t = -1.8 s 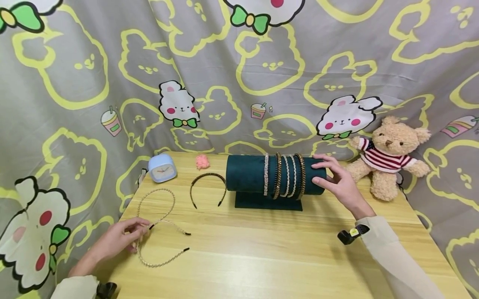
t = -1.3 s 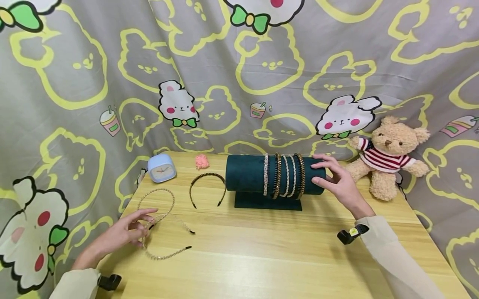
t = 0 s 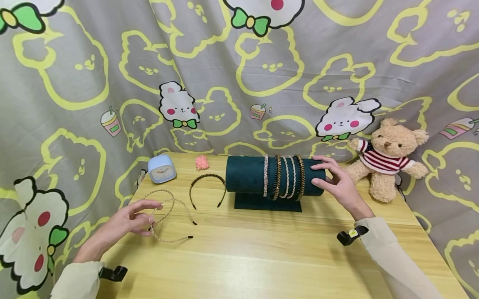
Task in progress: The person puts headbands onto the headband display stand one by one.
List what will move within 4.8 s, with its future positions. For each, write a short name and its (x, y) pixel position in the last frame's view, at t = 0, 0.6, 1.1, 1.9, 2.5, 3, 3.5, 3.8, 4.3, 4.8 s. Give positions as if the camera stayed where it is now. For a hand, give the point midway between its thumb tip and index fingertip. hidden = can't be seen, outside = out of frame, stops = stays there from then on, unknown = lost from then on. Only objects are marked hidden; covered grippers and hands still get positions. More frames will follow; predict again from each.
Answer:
thin beige twisted headband: (172, 222) (175, 213) (180, 194) (210, 171) (221, 172) (226, 173) (229, 173) stops
left hand: (156, 212) (158, 203) (167, 187) (202, 163) (219, 165) (227, 163) (230, 165) (229, 167) (229, 172) (232, 180)

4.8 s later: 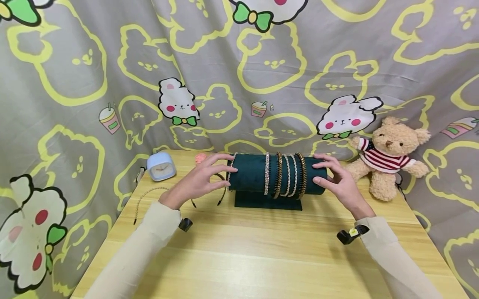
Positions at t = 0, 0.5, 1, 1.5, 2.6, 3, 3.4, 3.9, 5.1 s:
thin beige twisted headband: (231, 172) (231, 172) (232, 173) (235, 173) (246, 174) (252, 175) (257, 175) stops
left hand: (233, 179) (233, 179) (235, 176) (237, 174) (249, 173) (256, 173) (261, 172) (258, 169) (172, 179)

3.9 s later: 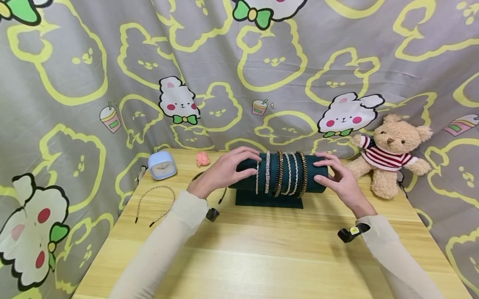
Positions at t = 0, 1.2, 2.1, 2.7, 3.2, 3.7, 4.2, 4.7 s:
left hand: (259, 167) (173, 178) (148, 192) (143, 193) (141, 193) (139, 192) stops

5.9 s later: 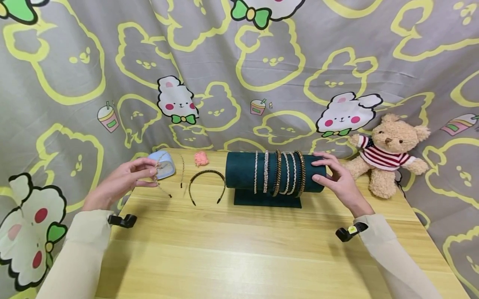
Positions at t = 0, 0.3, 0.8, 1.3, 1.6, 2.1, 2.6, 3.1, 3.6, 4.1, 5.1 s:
thin beige twisted headband: (169, 173) (185, 167) (206, 159) (217, 161) (223, 165) (226, 172) (229, 172) (230, 172) (230, 172) (235, 172) (247, 173)
left hand: (156, 170) (172, 163) (190, 157) (207, 155) (215, 159) (224, 164) (231, 166) (229, 170) (231, 175) (236, 176) (248, 177)

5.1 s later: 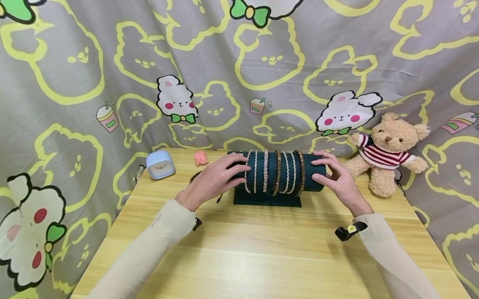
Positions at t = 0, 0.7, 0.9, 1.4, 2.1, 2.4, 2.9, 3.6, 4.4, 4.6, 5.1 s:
dark brown braided headband: (207, 186) (207, 186) (207, 186) (207, 186) (207, 186) (207, 185) (203, 186) (196, 190) (195, 194) (196, 197) (193, 193)
left hand: (248, 177) (243, 171) (227, 163) (203, 166) (195, 176) (195, 180) (193, 180) (184, 177) (182, 184) (181, 185) (178, 180)

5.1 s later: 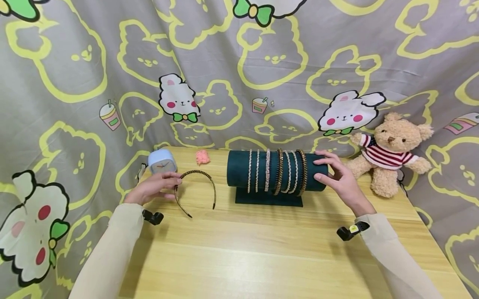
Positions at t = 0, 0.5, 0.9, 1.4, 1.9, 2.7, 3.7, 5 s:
dark brown braided headband: (195, 192) (193, 185) (197, 173) (211, 162) (224, 165) (229, 170) (232, 169) hidden
left hand: (180, 179) (180, 171) (187, 163) (202, 155) (217, 159) (228, 165) (233, 170) unknown

